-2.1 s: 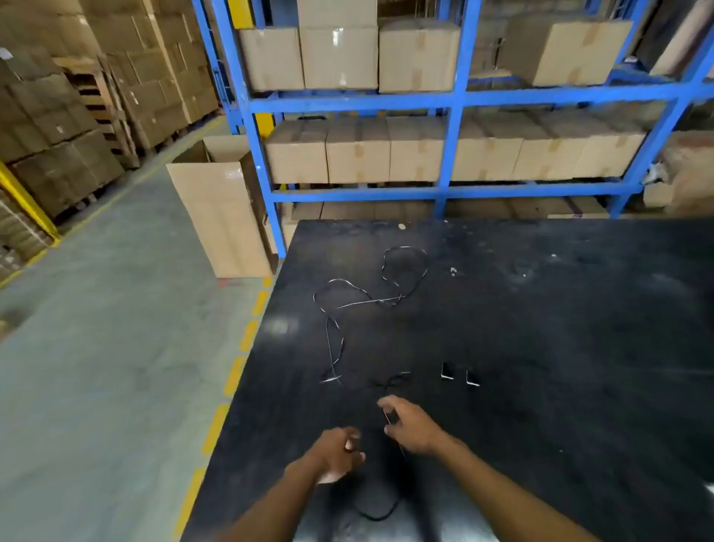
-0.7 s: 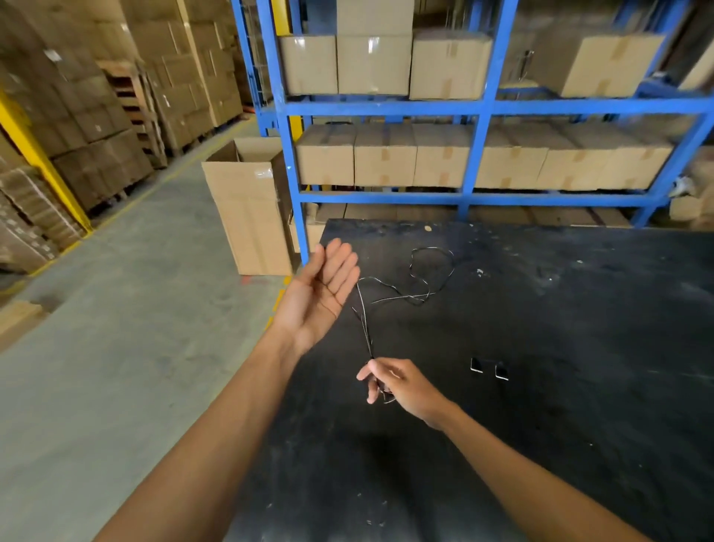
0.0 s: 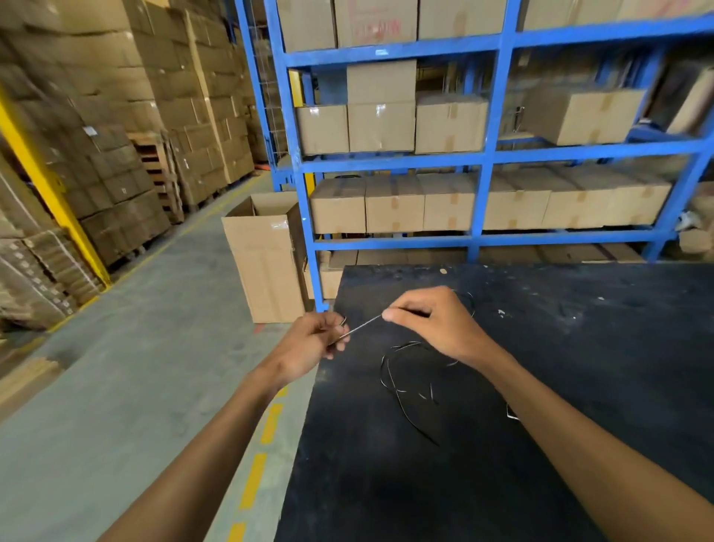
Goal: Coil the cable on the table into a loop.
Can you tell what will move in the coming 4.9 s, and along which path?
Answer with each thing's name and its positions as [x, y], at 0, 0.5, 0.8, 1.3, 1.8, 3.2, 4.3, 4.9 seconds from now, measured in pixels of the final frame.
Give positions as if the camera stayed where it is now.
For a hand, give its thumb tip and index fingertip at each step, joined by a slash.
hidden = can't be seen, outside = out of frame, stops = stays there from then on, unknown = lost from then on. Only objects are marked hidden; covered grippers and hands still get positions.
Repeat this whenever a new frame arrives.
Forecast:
black cable: [393, 358] [375, 353] [332, 334] [361, 332] [370, 353] [357, 282] [272, 229] [322, 268]
left hand: [340, 325]/[344, 343] [301, 252]/[314, 241] [240, 228]/[257, 220] [300, 300]/[298, 312] [296, 271]/[306, 287] [320, 235]/[343, 239] [234, 193]/[250, 187] [303, 262]/[327, 279]
right hand: [385, 312]/[380, 315] [345, 328]/[349, 354] [337, 350]/[352, 378] [363, 256]/[359, 271] [329, 323]/[321, 336] [373, 299]/[364, 320] [356, 298]/[354, 325] [365, 223]/[359, 233]

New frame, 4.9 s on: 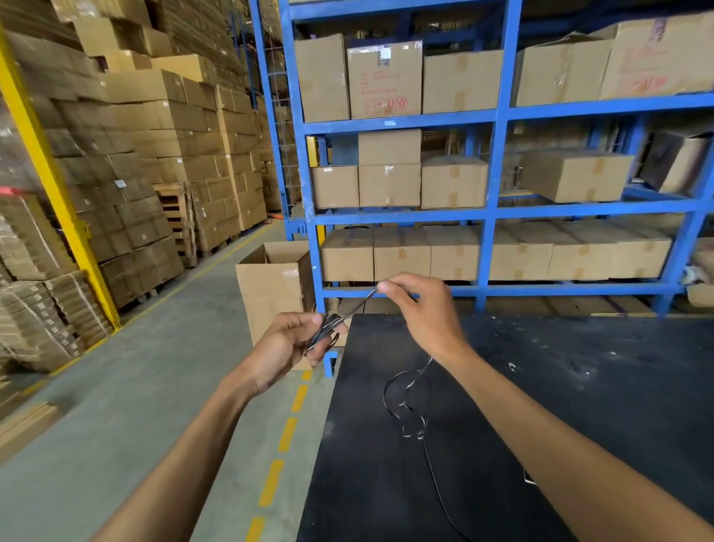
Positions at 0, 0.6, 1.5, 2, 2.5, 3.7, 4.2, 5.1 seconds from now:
black cable: [340, 324] [310, 292] [334, 288] [340, 331] [306, 284] [319, 310] [299, 259] [298, 251]
left hand: [323, 318]/[345, 334] [301, 257]/[318, 252] [313, 266]/[337, 259] [335, 322]/[336, 350] [287, 265]/[305, 271] [309, 282]/[321, 303] [297, 240]/[315, 247] [277, 230]/[305, 231]
right hand: [380, 283]/[375, 292] [328, 388]/[321, 410] [354, 345]/[343, 364] [363, 332]/[350, 338] [360, 338]/[358, 356] [350, 279]/[349, 283] [339, 329]/[324, 344] [342, 323]/[326, 341]

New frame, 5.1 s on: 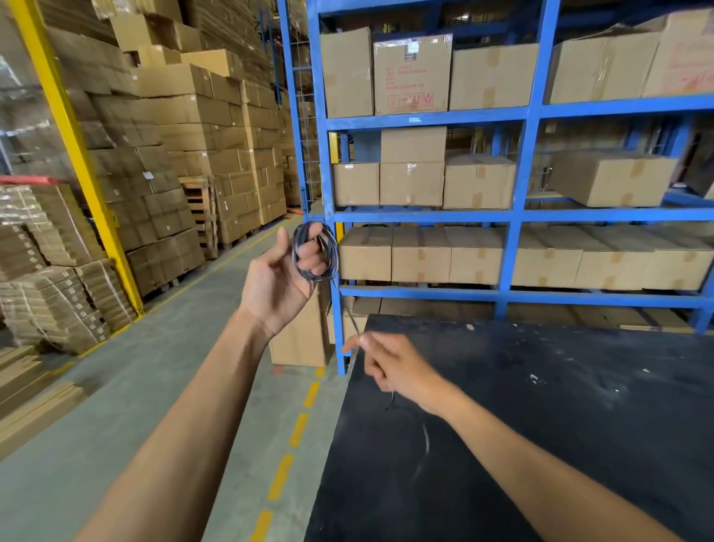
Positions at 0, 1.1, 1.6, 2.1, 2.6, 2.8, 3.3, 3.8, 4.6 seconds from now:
black cable: [316, 253] [291, 251] [343, 315] [318, 280] [374, 357] [386, 338] [398, 295] [485, 346] [470, 309]
left hand: [295, 230]/[325, 232] [287, 233]/[308, 233] [346, 293]/[366, 322] [315, 258]/[337, 259] [379, 325]/[403, 359] [378, 301]/[410, 333] [405, 281]/[413, 301] [486, 322]/[505, 347] [450, 284]/[474, 297]
right hand: [359, 330]/[341, 348] [335, 341]/[326, 366] [383, 271]/[375, 280] [346, 369]/[339, 393] [408, 316]/[406, 314] [422, 302]/[415, 315] [411, 375]/[400, 388] [499, 299]/[494, 307] [494, 318]/[485, 316]

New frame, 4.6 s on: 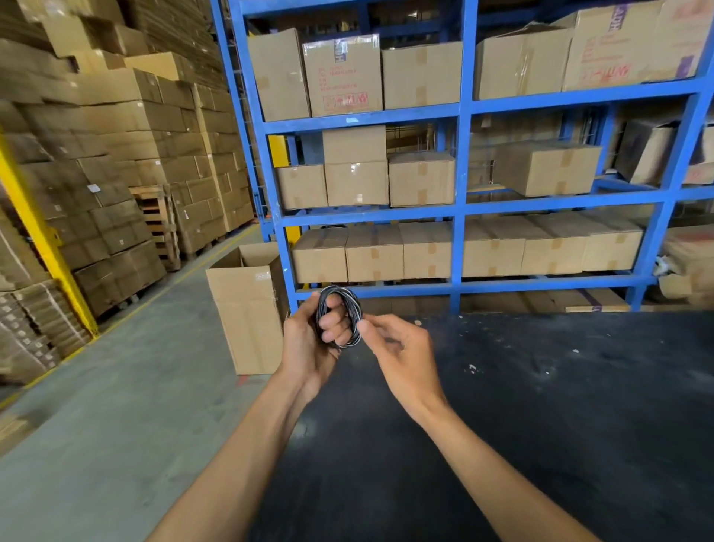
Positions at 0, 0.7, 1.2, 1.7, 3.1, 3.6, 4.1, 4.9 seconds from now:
black cable: [339, 316] [336, 318] [356, 311] [378, 300] [393, 331] [399, 337] [414, 360] [451, 403]
left hand: [322, 293]/[336, 305] [321, 296]/[322, 315] [339, 281]/[348, 307] [359, 272]/[378, 300] [380, 306]/[397, 308] [386, 316]/[404, 308] [402, 341]/[412, 333] [442, 387]/[451, 382]
right hand: [362, 324]/[357, 322] [351, 328]/[357, 328] [369, 320]/[375, 315] [392, 298]/[398, 296] [404, 319]/[400, 304] [413, 327]/[413, 308] [425, 348]/[422, 329] [484, 396]/[473, 388]

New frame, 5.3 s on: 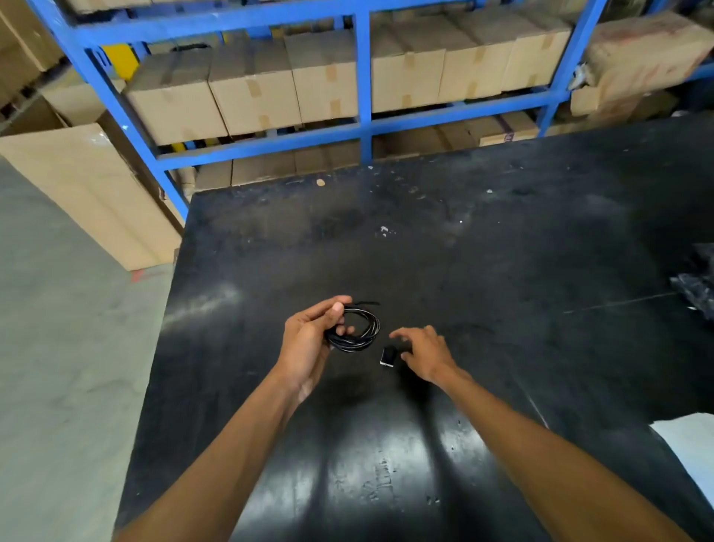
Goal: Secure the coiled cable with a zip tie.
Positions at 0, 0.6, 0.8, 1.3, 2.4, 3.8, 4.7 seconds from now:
black cable: [351, 327] [342, 333] [338, 330] [317, 345] [281, 372] [292, 384] [303, 342]
black tie strap with white tab: [388, 356] [365, 324] [353, 307] [335, 317] [287, 347] [301, 359] [302, 316]
left hand: [342, 307]/[353, 301] [332, 313]/[343, 308] [328, 310]/[340, 304] [307, 319]/[321, 313] [263, 339]/[277, 330] [282, 341]/[300, 332] [277, 326]/[290, 305]
right hand: [404, 354]/[391, 335] [373, 324]/[368, 314] [351, 309]/[353, 298] [336, 311]/[335, 299] [281, 333]/[291, 319] [319, 330]/[365, 361] [323, 343]/[333, 311]

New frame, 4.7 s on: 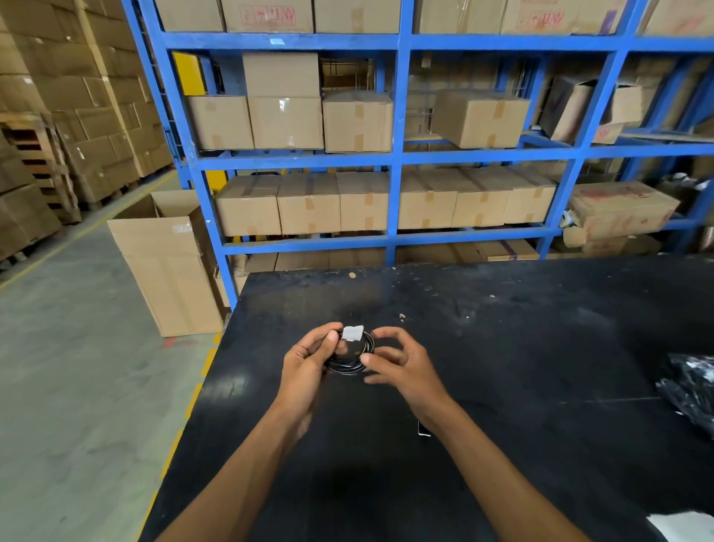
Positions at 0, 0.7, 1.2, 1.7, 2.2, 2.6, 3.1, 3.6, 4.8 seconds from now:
black cable: [350, 352] [380, 382] [388, 383] [395, 379] [389, 379] [395, 383] [396, 386] [392, 383] [364, 391]
black tie strap with white tab: [353, 333] [364, 372] [373, 380] [382, 388] [382, 391] [389, 396] [392, 399] [387, 396] [354, 408]
black tie strap with white tab: [424, 430] [424, 430] [424, 430] [424, 430] [424, 430] [424, 430] [425, 425] [405, 379] [372, 387]
left hand: [338, 335]/[346, 326] [375, 379]/[376, 367] [388, 365]/[385, 360] [395, 364]/[403, 356] [384, 363]/[389, 359] [388, 365]/[389, 368] [387, 371]/[390, 371] [382, 365]/[385, 368] [353, 370]/[354, 371]
right hand: [363, 355]/[370, 337] [384, 370]/[390, 346] [392, 377]/[399, 345] [399, 374]/[421, 349] [401, 378]/[403, 369] [420, 374]/[415, 373] [425, 419]/[417, 411] [405, 376]/[406, 370] [372, 380]/[371, 371]

